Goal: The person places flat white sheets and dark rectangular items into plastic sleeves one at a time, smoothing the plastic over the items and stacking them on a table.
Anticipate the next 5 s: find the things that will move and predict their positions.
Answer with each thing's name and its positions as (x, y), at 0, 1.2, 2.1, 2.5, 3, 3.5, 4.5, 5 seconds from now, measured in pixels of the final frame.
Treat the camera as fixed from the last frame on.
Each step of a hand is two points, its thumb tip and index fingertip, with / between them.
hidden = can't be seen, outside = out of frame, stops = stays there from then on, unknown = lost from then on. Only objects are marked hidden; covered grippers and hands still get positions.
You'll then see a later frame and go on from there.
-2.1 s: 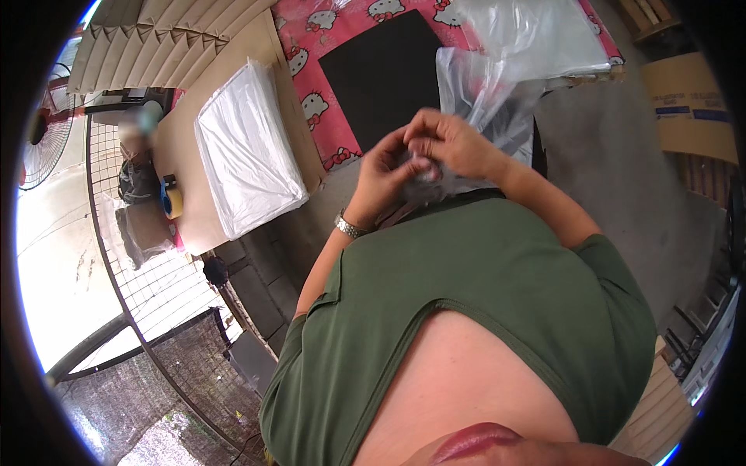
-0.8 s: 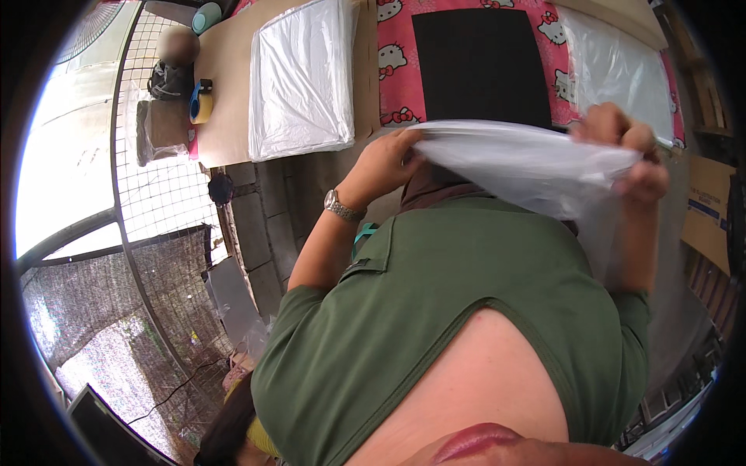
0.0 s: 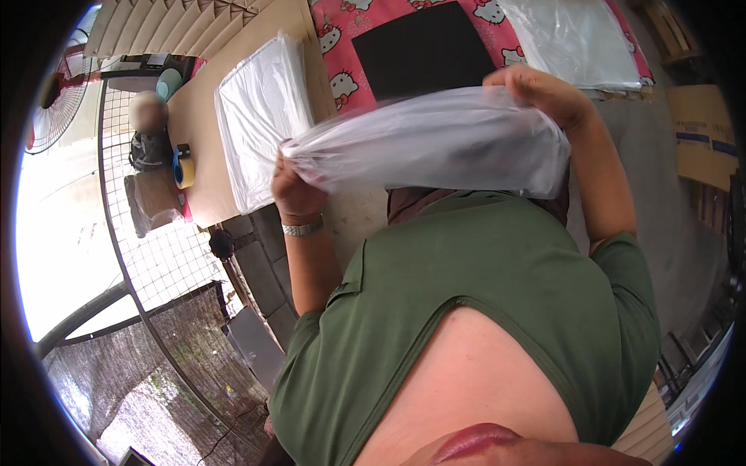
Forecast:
clear plastic sleeve: (431, 142) (415, 40) outside (479, 214) (466, 233) (457, 239) (461, 240) (467, 242)
black-and-white board: (429, 79) (438, 104) (402, 57) (471, 185) (460, 228) (452, 238) (457, 238) (465, 240)
left hand: (296, 156)/(302, 137) (345, 54)/(350, 53) (231, 5)/(238, 12) (258, 213)/(269, 209) (339, 182)/(336, 185) (368, 148)/(371, 148) (369, 143)/(368, 136) (386, 201)/(381, 174)
right hand: (498, 82)/(485, 95) (460, 13)/(452, 4) outside (644, 187)/(602, 101) (546, 138)/(523, 115) (519, 109)/(508, 102) (513, 113)/(513, 105) (542, 174)/(536, 159)

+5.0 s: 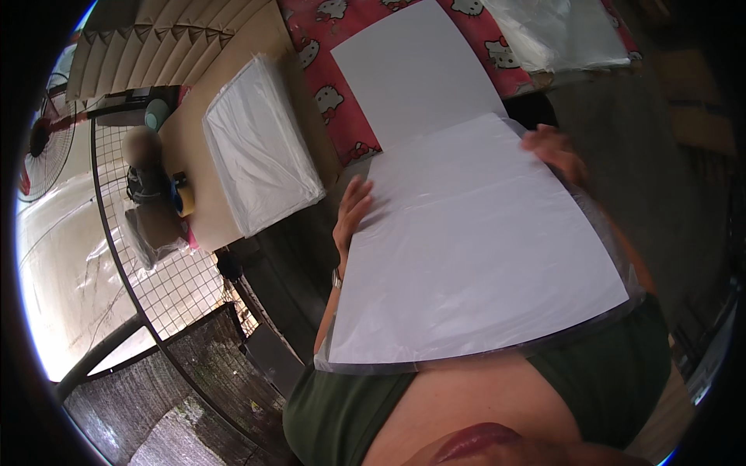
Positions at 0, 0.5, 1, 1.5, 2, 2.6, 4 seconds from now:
clear plastic sleeve: (469, 247) (358, 72) (395, 123) (390, 124) (399, 121) (288, 116) (250, 152)
black-and-white board: (466, 245) (358, 70) (395, 123) (389, 124) (398, 121) (287, 116) (247, 152)
left hand: (382, 217)/(372, 191) (376, 152)/(375, 144) (395, 207)/(396, 203) (393, 212)/(392, 215) (398, 213)/(396, 214) (290, 211)/(288, 212) (300, 191)/(286, 187)
right hand: (536, 165)/(529, 151) (469, 103)/(473, 94) (502, 168)/(499, 165) (487, 139)/(488, 142) (493, 123)/(489, 130) (403, 145)/(392, 120) (530, 53)/(530, 41)

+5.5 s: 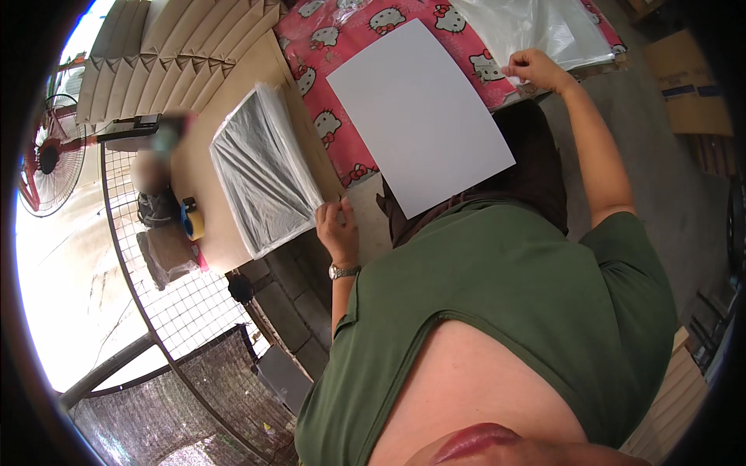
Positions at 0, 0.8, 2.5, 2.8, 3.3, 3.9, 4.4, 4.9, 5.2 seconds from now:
clear plastic sleeve: (536, 29) (534, 31) (463, 167) (420, 165) (449, 161) (402, 167) (429, 115) (414, 119) (390, 76)
left hand: (346, 202)/(342, 211) (383, 186)/(379, 192) (390, 192)/(401, 186) (336, 184)/(354, 183) (389, 229)/(393, 217) (290, 215)/(294, 195) (388, 186)/(394, 165) (311, 144)/(332, 135) (324, 103)/(329, 103)
right hand: (505, 73)/(514, 75) (525, 10)/(528, 8) (472, 72)/(459, 89) (484, 85)/(465, 78) (482, 85)/(461, 70) (463, 106)/(451, 100) (464, 42)/(451, 28) (445, 49)/(427, 40) (431, 36)/(416, 21)

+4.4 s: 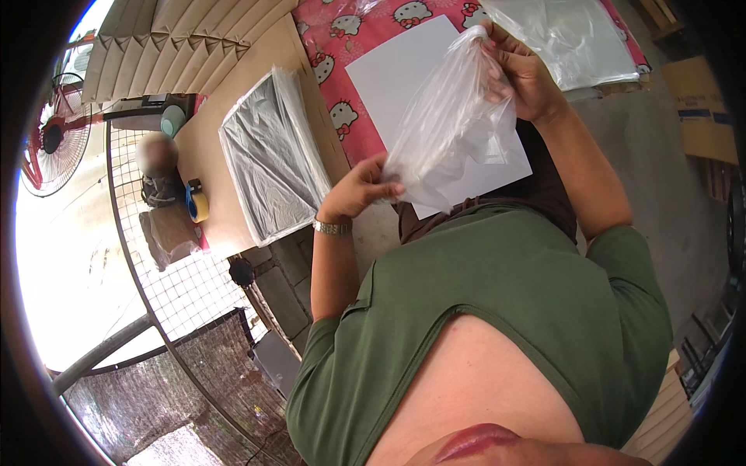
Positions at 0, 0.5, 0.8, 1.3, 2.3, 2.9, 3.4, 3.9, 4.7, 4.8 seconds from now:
clear plastic sleeve: (452, 122) (434, 122) (409, 74) (398, 46) (473, 232) (474, 244) (482, 244) (373, 76) (417, 133) (395, 129)
black-and-white board: (434, 111) (434, 111) (434, 111) (440, 111) (482, 250) (473, 246) (481, 247) (372, 79) (414, 135) (391, 133)
left hand: (403, 189)/(410, 167) (324, 139)/(346, 130) (339, 96)/(344, 96) (339, 70)/(345, 73) (341, 201)/(341, 208) (373, 153)/(374, 151) (386, 195)/(368, 179) (394, 160)/(394, 156) (392, 228)/(394, 219) (369, 226)/(369, 213)
right hand: (496, 50)/(483, 34) (473, 54)/(453, 42) (454, 35)/(439, 19) (443, 13)/(442, 0) (539, 133)/(519, 112) (509, 110)/(501, 96) (535, 154)/(533, 128) (484, 114)/(481, 104) (509, 195)/(509, 186) (488, 190)/(487, 179)

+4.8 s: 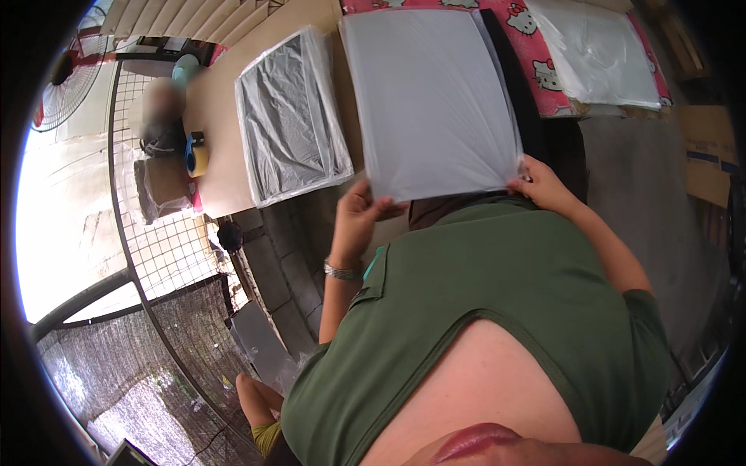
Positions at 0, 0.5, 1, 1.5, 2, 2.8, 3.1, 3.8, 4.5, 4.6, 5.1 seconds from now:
clear plastic sleeve: (431, 103) (270, 102) (290, 110) (287, 117) (291, 112) (288, 117) stops
black-and-white board: (431, 103) (270, 102) (290, 110) (287, 117) (291, 112) (288, 117) stops
clear plastic sleeve: hidden hidden hidden (598, 56) (598, 56) (601, 59) (598, 58) (599, 54) (553, 110) (545, 124) (487, 132)
left hand: (387, 196)/(387, 183) (247, 191)/(248, 190) (259, 195)/(261, 193) (262, 191)/(251, 201) (305, 159)/(279, 162) (312, 152)/(286, 147) (327, 144)/(301, 137) (391, 145)/(388, 131) (489, 137)/(486, 123) (473, 124)/(471, 124) (431, 132)/(421, 127)
right hand: (510, 182)/(509, 171) (332, 144)/(331, 137) (397, 115)/(392, 113) (590, 82)/(590, 72) (587, 82)/(586, 72) (570, 72)/(573, 73) (581, 81)/(586, 78) (593, 67)/(592, 62) (494, 100)/(492, 82) (491, 96)/(487, 74) (468, 101)/(471, 107)

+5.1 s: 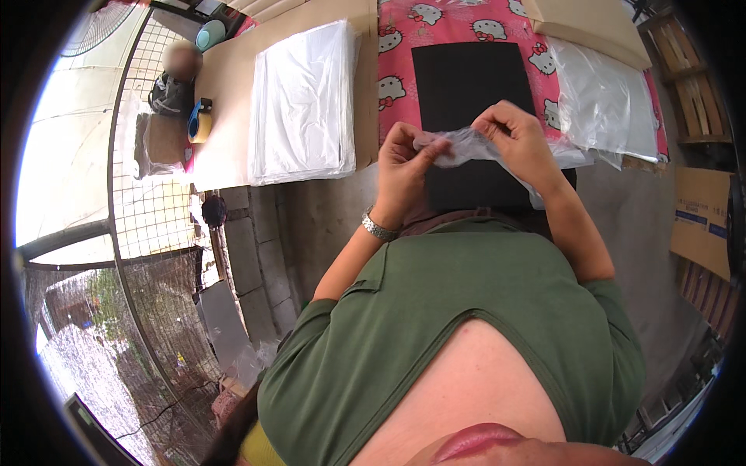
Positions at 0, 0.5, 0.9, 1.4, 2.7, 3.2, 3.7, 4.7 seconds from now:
clear plastic sleeve: (495, 151) (462, 177) (445, 175) (453, 162) (455, 56) (490, 41) (535, 259) (473, 280)
black-and-white board: (476, 111) (476, 111) (476, 111) (476, 111) (468, 129) (500, 95) (509, 249) (469, 274)
left hand: (443, 142)/(435, 135) (385, 133)/(413, 151) (370, 150)/(389, 148) (378, 137)/(402, 133) (402, 61)/(401, 63) (338, 2)/(343, 15) (349, 207)/(351, 213) (405, 172)/(411, 174)
right hand: (483, 121)/(484, 127) (536, 185)/(513, 169) (545, 175)/(536, 167) (545, 159)/(540, 153) (509, 45)/(513, 44) (606, 20)/(592, 11) (622, 252)/(625, 219) (545, 189)/(542, 176)

